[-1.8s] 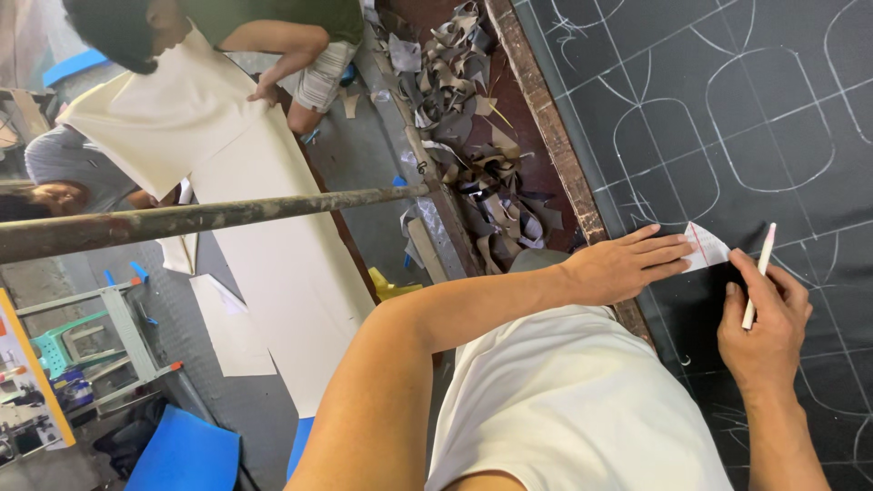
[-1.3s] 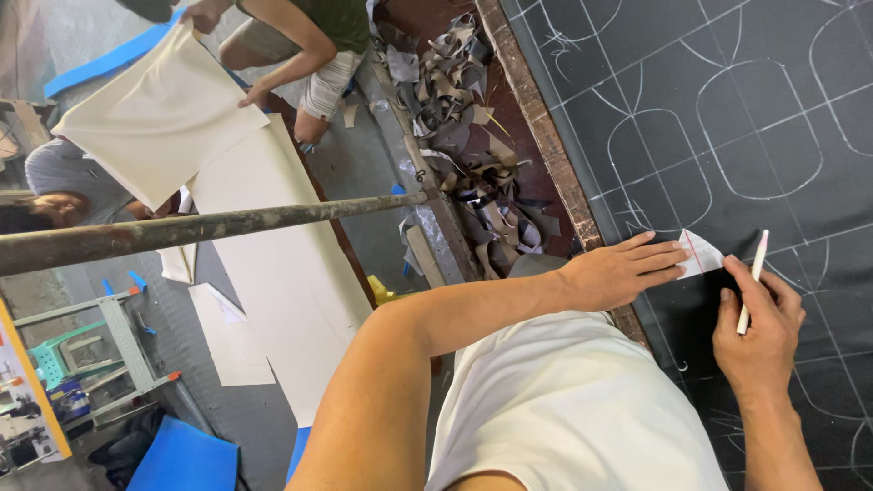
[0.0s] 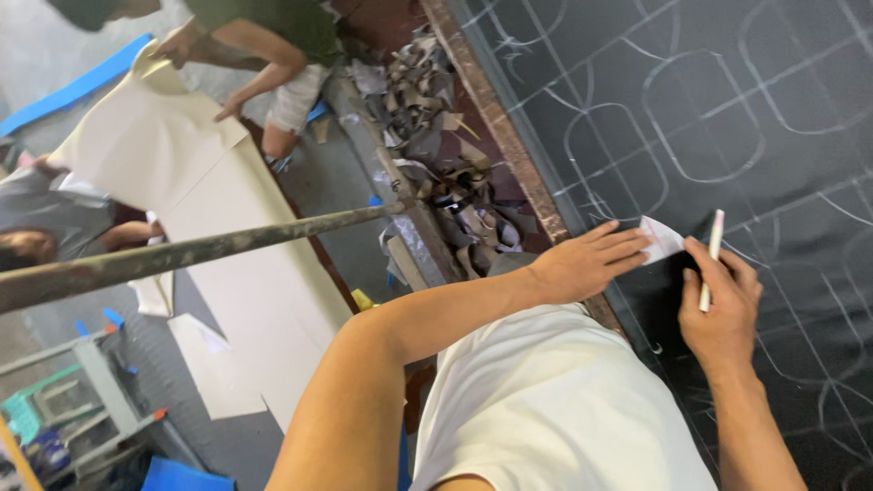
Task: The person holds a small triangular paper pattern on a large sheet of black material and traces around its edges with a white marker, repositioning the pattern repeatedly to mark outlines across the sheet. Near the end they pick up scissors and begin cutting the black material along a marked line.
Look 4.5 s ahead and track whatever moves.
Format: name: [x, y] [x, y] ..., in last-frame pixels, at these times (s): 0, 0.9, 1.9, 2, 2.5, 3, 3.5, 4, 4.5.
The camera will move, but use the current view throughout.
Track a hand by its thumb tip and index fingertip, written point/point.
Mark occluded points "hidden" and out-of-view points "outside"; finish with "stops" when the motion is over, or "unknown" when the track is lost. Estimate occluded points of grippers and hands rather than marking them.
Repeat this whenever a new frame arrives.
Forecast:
small white triangular paper pattern: [659, 240] outside outside outside outside outside [763, 4] [792, 60] [807, 113]
white marker: [712, 259] outside outside outside outside outside outside [867, 11] outside
left hand: [606, 276]/[649, 255] [551, 53]/[591, 12] outside outside outside [640, 11]/outside [680, 71]/[743, 20] [702, 124]/[766, 78] [718, 171]/[783, 129]
right hand: [688, 276]/[690, 249] [641, 16]/outside outside outside outside outside outside [854, 7]/[823, 6] outside

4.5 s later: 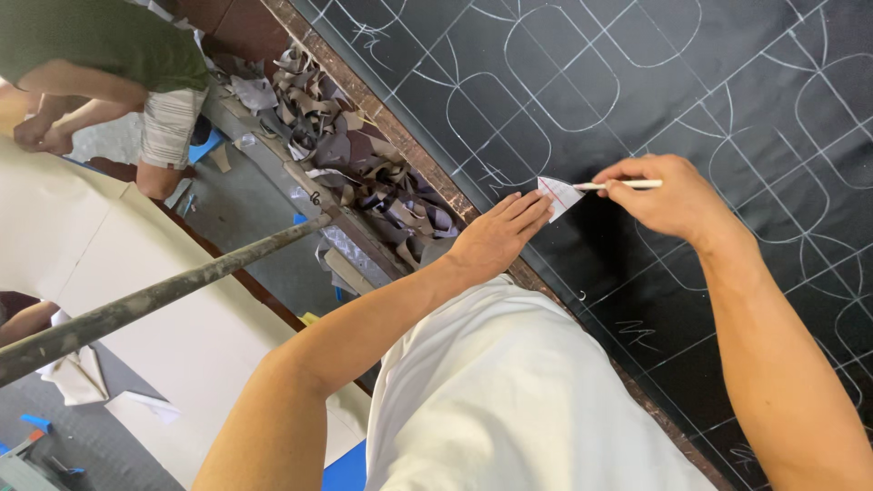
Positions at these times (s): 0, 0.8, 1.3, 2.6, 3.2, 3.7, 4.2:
small white triangular paper pattern: [559, 195] [589, 236] [598, 210] [703, 204] [676, 194] [662, 242] [658, 271]
white marker: [618, 185] [621, 288] [611, 251] [746, 257] [743, 214] [692, 236] [723, 290]
left hand: [521, 237]/[549, 207] [577, 230]/[575, 230] [592, 201]/[591, 194] [701, 179]/[723, 180] [614, 234]/[648, 204] [608, 274]/[638, 250] [606, 299]/[622, 282]
right hand: [606, 188]/[597, 179] [611, 284]/[611, 258] [601, 246]/[604, 218] [739, 250]/[736, 232] [729, 209]/[730, 197] [684, 236]/[679, 228] [711, 291]/[710, 279]

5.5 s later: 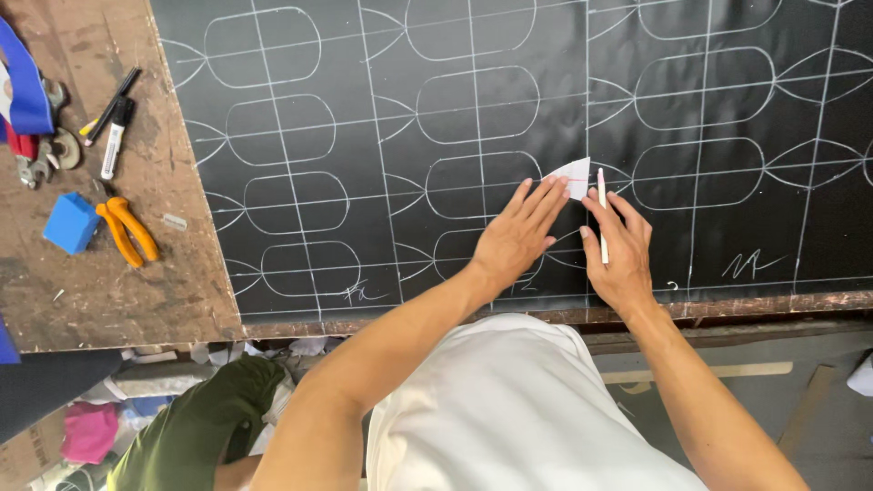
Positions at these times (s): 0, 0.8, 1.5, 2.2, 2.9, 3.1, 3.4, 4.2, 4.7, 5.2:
small white triangular paper pattern: [573, 177] [557, 167] [555, 171] [555, 166] [543, 156] [542, 156] [544, 154] [551, 118] [623, 105] [670, 112]
white marker: [603, 215] [587, 204] [585, 209] [591, 200] [577, 190] [578, 190] [584, 185] [596, 128] [643, 70] [695, 72]
left hand: [554, 241]/[565, 189] [552, 238]/[553, 183] [550, 242]/[550, 185] [552, 235]/[552, 180] [546, 228]/[543, 172] [545, 227]/[543, 171] [547, 226]/[545, 168] [552, 193]/[550, 131] [627, 174]/[627, 111] [669, 182]/[671, 118]
right hand: [583, 232]/[585, 199] [566, 223]/[569, 190] [564, 228]/[565, 196] [577, 214]/[576, 184] [559, 207]/[558, 174] [562, 206]/[561, 173] [570, 200]/[566, 169] [579, 142]/[575, 112] [622, 77]/[618, 83] [676, 78]/[676, 75]

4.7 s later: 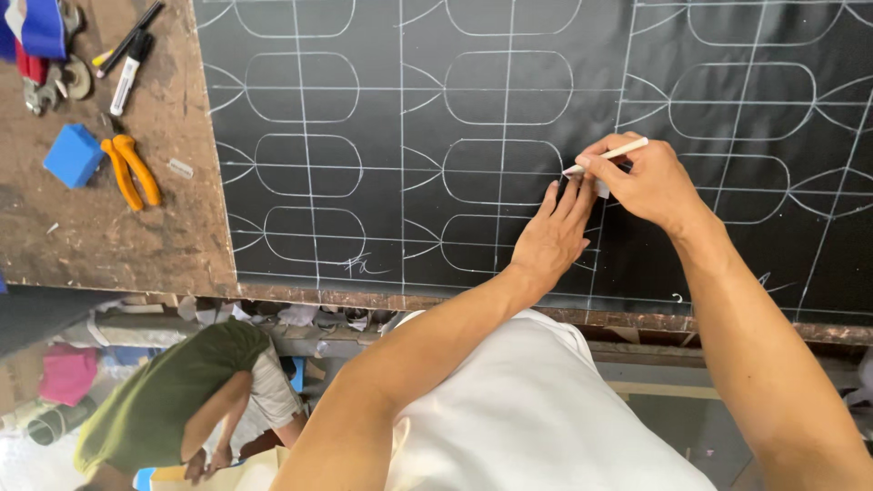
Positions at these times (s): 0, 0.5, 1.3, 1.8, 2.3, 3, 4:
small white triangular paper pattern: [591, 177] [633, 190] [662, 216] [664, 223] [649, 220] [644, 217] [623, 225]
white marker: [606, 157] [653, 164] [689, 193] [720, 213] [681, 271] [656, 263] [676, 274]
left hand: [587, 241]/[593, 184] [625, 253]/[632, 197] [653, 279]/[661, 224] [650, 282]/[664, 231] [622, 218]/[647, 217] [619, 217]/[638, 212] [590, 222]/[615, 219]
right hand: [586, 161]/[584, 163] [636, 167]/[637, 162] [671, 199]/[666, 196] [696, 213]/[687, 209] [667, 268]/[663, 250] [639, 254]/[635, 235] [662, 272]/[657, 258]

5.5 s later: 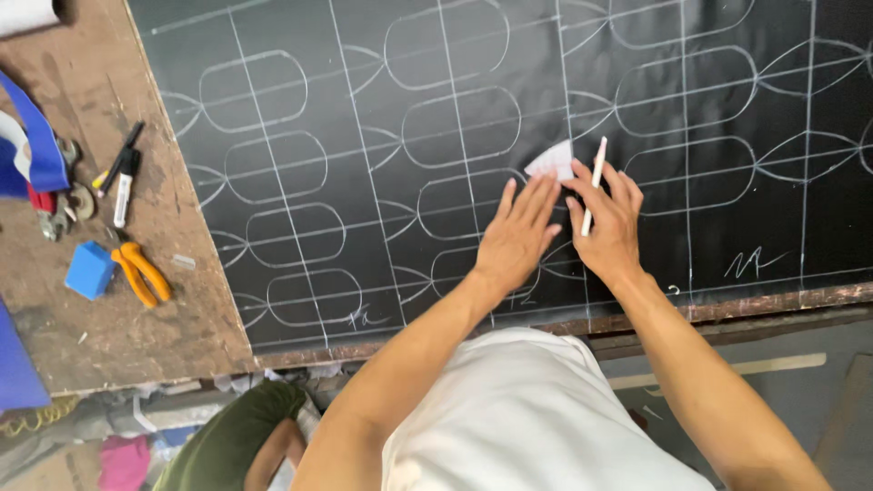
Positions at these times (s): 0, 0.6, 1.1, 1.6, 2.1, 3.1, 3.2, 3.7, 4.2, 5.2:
small white triangular paper pattern: [552, 161] [560, 131] [574, 141] [582, 148] [589, 151] [603, 154] [601, 152] [607, 147] [627, 136] [663, 135]
white marker: [595, 185] [601, 163] [614, 171] [629, 181] [647, 184] [650, 186] [650, 186] [671, 179] [702, 126] [725, 98]
left hand: [559, 228]/[555, 182] [564, 199]/[562, 153] [578, 209]/[575, 162] [587, 215]/[583, 169] [594, 216]/[590, 170] unknown
right hand: [569, 202]/[567, 183] [577, 180]/[573, 159] [589, 187]/[586, 166] [604, 198]/[600, 176] [619, 197]/[617, 176] [623, 201]/[618, 179] [624, 201]/[619, 179] [650, 187]/[644, 165] [694, 119]/[672, 113] [704, 104]/[703, 100]

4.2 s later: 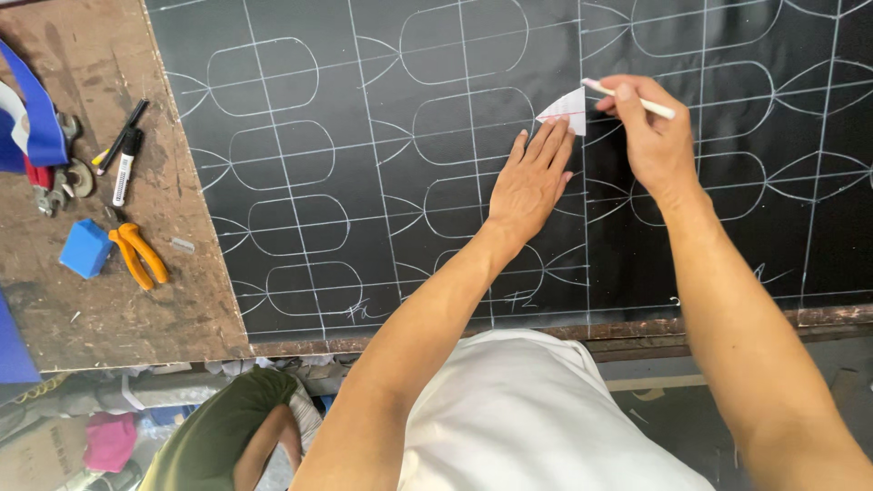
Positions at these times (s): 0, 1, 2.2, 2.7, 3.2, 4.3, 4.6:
small white triangular paper pattern: [566, 110] [602, 111] [619, 131] [628, 134] [621, 141] [628, 136] [620, 148]
white marker: [629, 98] [656, 72] [655, 114] [678, 106] [658, 126] [704, 105] [714, 172]
left hand: [571, 175]/[570, 130] [607, 175]/[606, 130] [625, 193]/[626, 147] [629, 198]/[632, 152] [630, 203]/[635, 157] [628, 199]/[628, 156] [602, 183]/[631, 149]
right hand: [620, 90]/[602, 85] [635, 78]/[636, 74] [636, 120]/[636, 117] [654, 112]/[655, 110] [638, 129]/[634, 127] [680, 106]/[675, 105] [703, 162]/[684, 153]

